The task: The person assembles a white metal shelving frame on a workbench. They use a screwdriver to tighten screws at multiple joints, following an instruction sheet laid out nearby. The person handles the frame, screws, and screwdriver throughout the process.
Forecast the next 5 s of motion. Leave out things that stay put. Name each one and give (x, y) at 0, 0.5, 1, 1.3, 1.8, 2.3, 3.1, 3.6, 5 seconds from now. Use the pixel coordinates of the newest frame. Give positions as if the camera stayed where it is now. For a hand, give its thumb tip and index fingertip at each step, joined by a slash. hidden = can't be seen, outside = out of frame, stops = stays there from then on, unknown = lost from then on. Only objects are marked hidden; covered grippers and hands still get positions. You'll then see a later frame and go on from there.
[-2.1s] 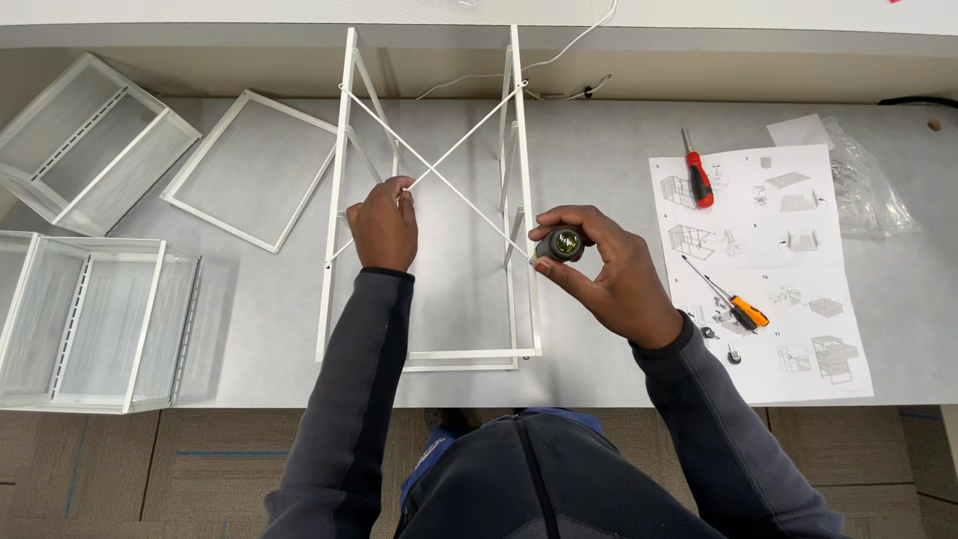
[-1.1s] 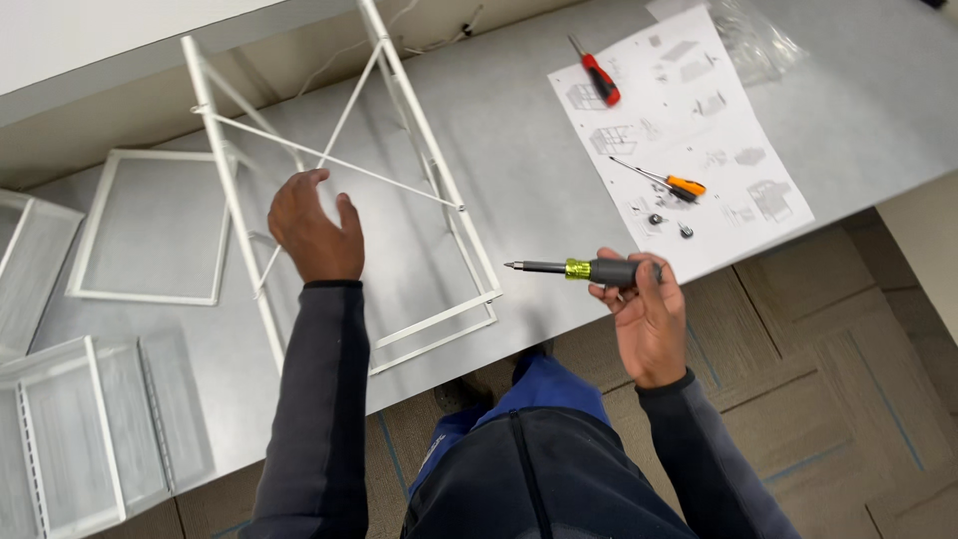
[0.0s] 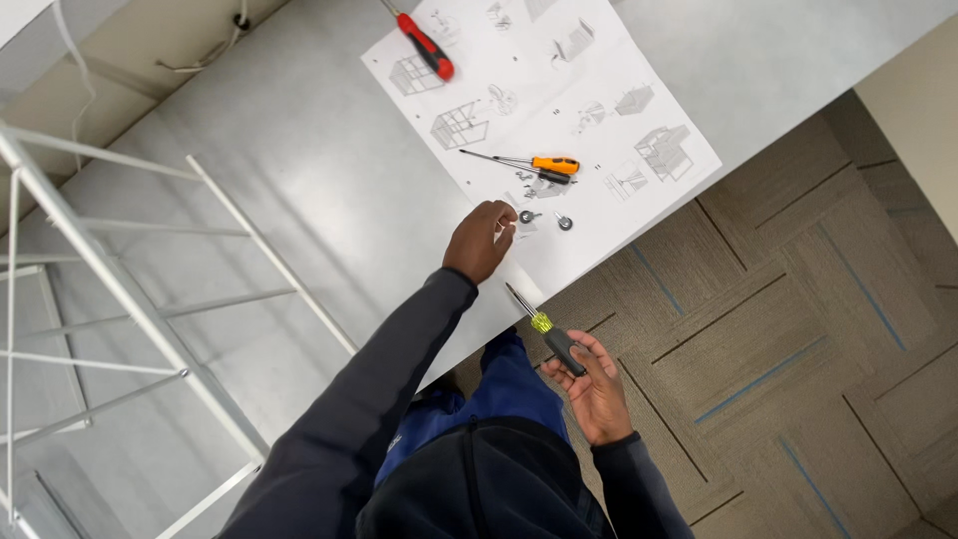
black and green screwdriver: (548, 332) (592, 347) (591, 329) (569, 294) (476, 263) (402, 319) outside (171, 538) outside
small metal screw: hidden hidden hidden hidden hidden hidden hidden (30, 499) outside
left hand: (512, 229)/(512, 219) (520, 200)/(527, 191) (512, 204)/(518, 183) (499, 195)/(502, 188) (354, 190)/(383, 187) (175, 382)/(188, 369) (24, 520)/(29, 499) (28, 508)/(28, 488) outside
right hand: (573, 349)/(571, 336) (614, 367)/(613, 354) (613, 351)/(612, 341) (597, 308)/(593, 297) (510, 268)/(504, 256) (445, 332)/(438, 306) outside/(239, 530) (180, 527)/(186, 503) outside

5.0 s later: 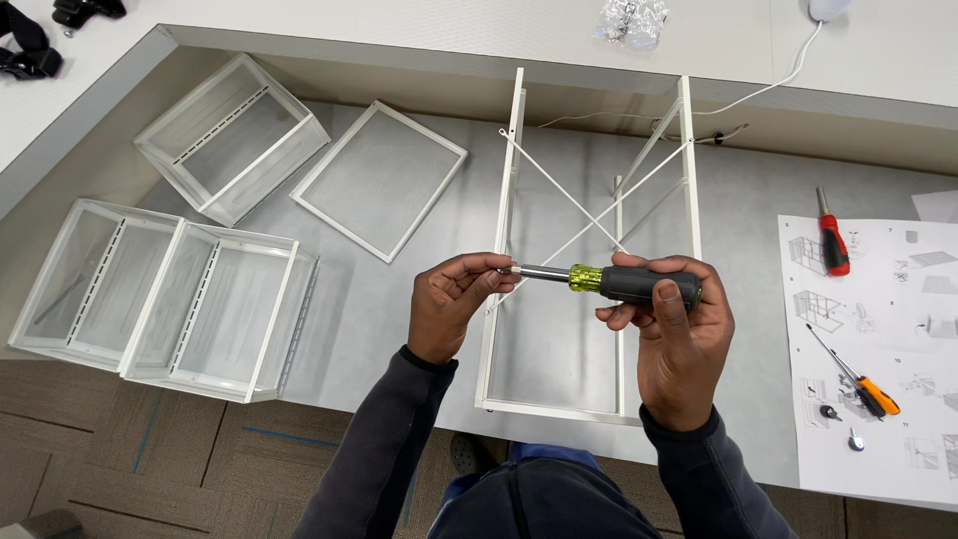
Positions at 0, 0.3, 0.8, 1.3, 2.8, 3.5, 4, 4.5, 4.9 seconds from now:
black and green screwdriver: (605, 280) (607, 274) (611, 266) (636, 253) (565, 83) (543, 55) (536, 59) (540, 63) (545, 64)
small metal screw: (503, 269) (506, 260) (512, 253) (529, 257) (521, 147) (510, 126) (509, 135) (517, 141) (518, 142)
left hand: (499, 272)/(506, 259) (503, 265)/(512, 252) (514, 254)/(526, 245) (521, 257)/(530, 242) (520, 150)/(518, 154) (510, 125)/(512, 123) (508, 134)/(510, 132) (517, 141)/(514, 142) (525, 158)/(522, 144)
right hand: (671, 284)/(660, 270) (669, 281)/(663, 269) (669, 277)/(665, 266) (711, 260)/(694, 246) (554, 61)/(563, 57) (529, 29)/(540, 22) (518, 38)/(530, 30) (519, 38)/(530, 34) (526, 39)/(537, 31)

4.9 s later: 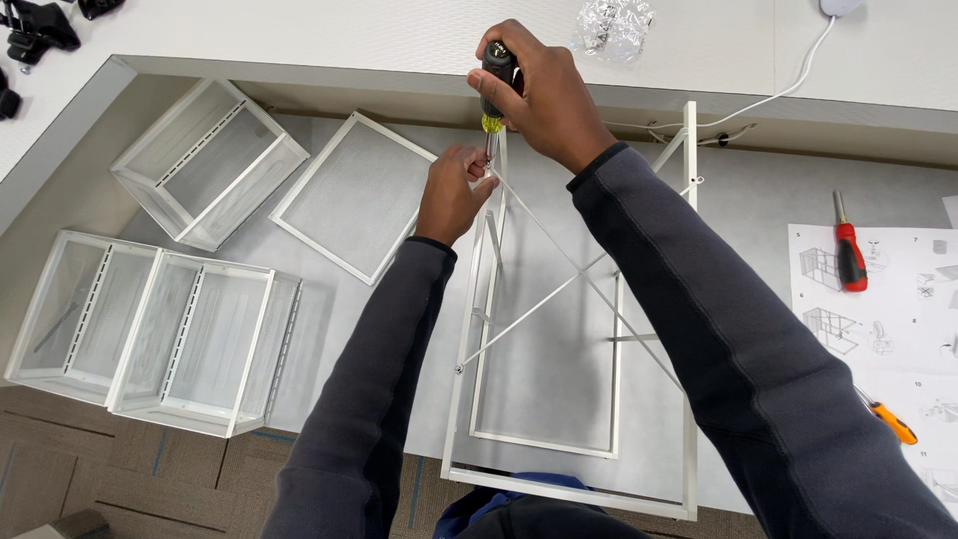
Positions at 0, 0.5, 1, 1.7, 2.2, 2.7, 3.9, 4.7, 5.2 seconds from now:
black and green screwdriver: (494, 99) (495, 102) (488, 110) (490, 112) (486, 111) (483, 113) (481, 120) stops
left hand: (497, 182)/(492, 168) (486, 183)/(488, 166) (486, 183)/(490, 166) (488, 184)/(487, 156) (490, 186)/(489, 151) (492, 185)/(487, 168) (495, 207)/(509, 193) stops
right hand: (469, 74)/(482, 64) (469, 80)/(484, 70) (465, 97)/(478, 82) (446, 95)/(490, 83) (458, 84)/(484, 70) (457, 85)/(497, 70) (448, 100)/(482, 93) (477, 106)/(457, 89) (450, 109)/(478, 81)

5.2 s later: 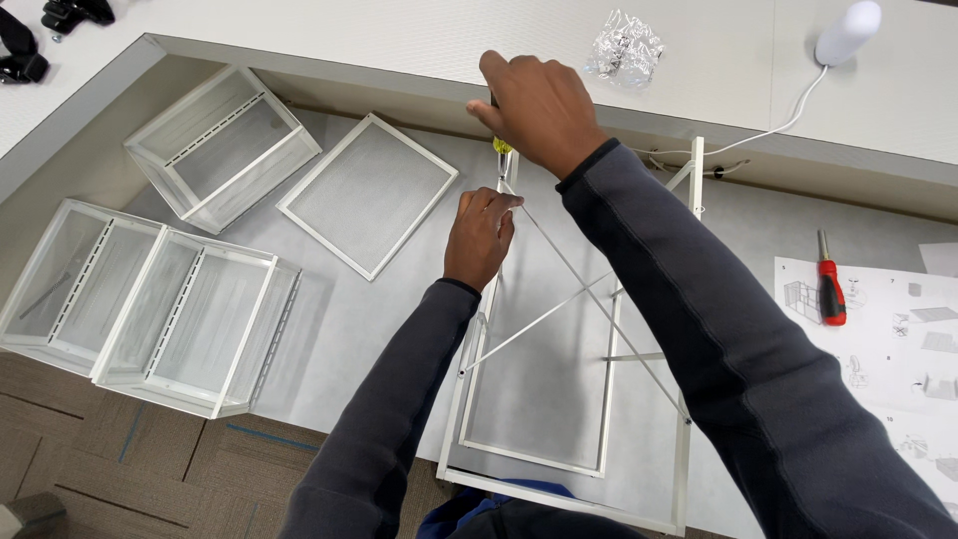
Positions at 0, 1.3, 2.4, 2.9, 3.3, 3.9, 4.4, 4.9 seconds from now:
black and green screwdriver: (501, 132) (505, 133) (650, 194) (744, 428) outside outside outside outside
left hand: (502, 216)/(520, 201) (505, 213)/(520, 201) (512, 260)/(519, 244) (502, 324)/(513, 312) (516, 343)/(510, 319) (611, 449)/(597, 391) (873, 498)/(870, 496) (787, 423)/(808, 422)
right hand: (474, 113)/(505, 89) (509, 123)/(498, 103) (671, 172)/(672, 168) (803, 450)/(786, 439) outside outside outside outside

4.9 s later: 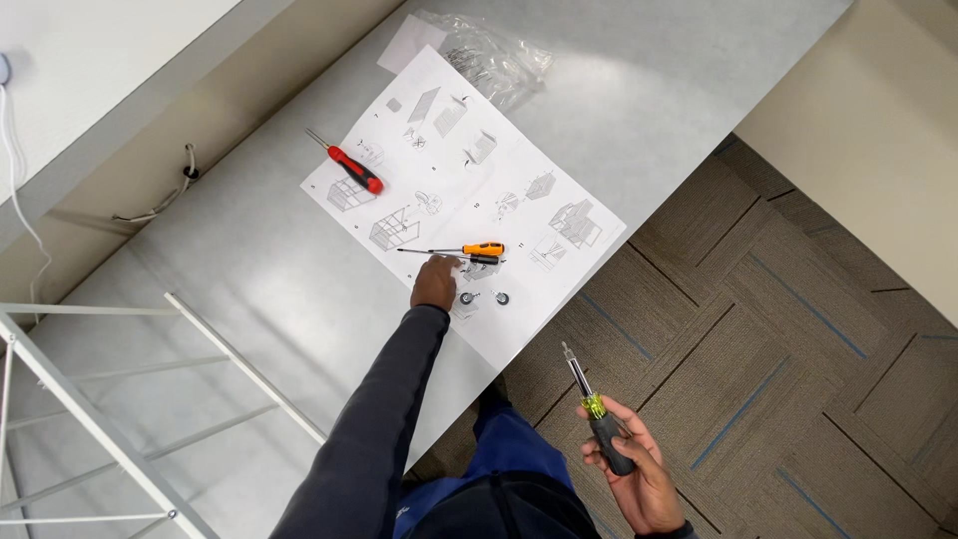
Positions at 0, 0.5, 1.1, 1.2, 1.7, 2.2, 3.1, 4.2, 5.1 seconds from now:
black and green screwdriver: (599, 415) (613, 398) (519, 410) (490, 429) outside outside outside outside outside
left hand: (448, 278)/(460, 259) (449, 272)/(451, 261) (472, 398)/(476, 395) (468, 447)/(478, 445) outside outside outside outside outside
right hand: (611, 438)/(600, 397) (629, 416)/(614, 383) (544, 425)/(520, 387) (516, 450)/(492, 407) outside/(321, 536) outside outside outside outside

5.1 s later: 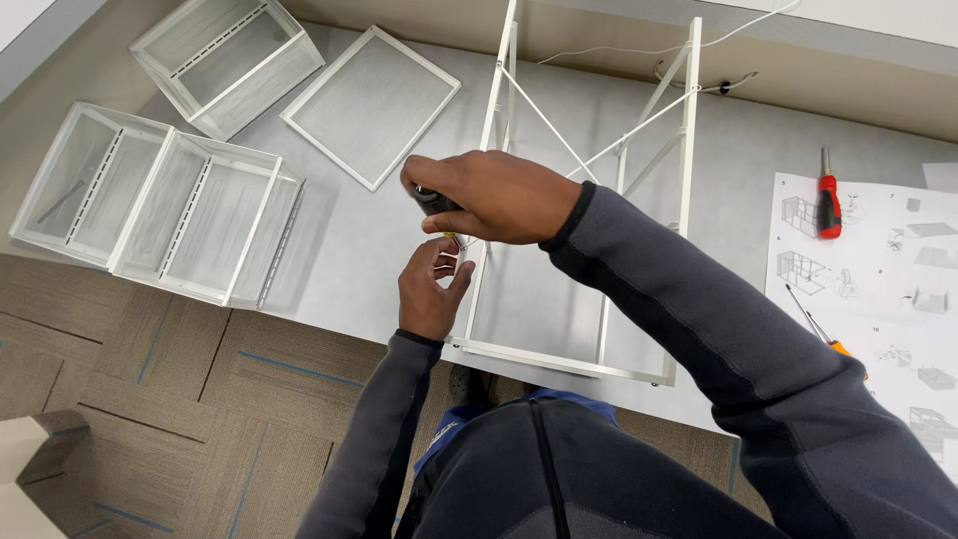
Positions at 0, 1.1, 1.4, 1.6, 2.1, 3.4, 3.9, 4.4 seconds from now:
left hand: (469, 264)/(452, 247) (468, 259)/(456, 241) (470, 258)/(456, 242) (470, 258)/(457, 242) (471, 255)/(453, 239) (460, 244)/(479, 247) (462, 242)/(479, 238) (461, 234)/(480, 245)
right hand: (428, 225)/(396, 179) (436, 199)/(467, 176) (431, 210)/(445, 189) (442, 215)/(431, 194) (438, 234)/(423, 210) (444, 216)/(423, 195) (438, 225)/(417, 202) (446, 214)/(423, 193)

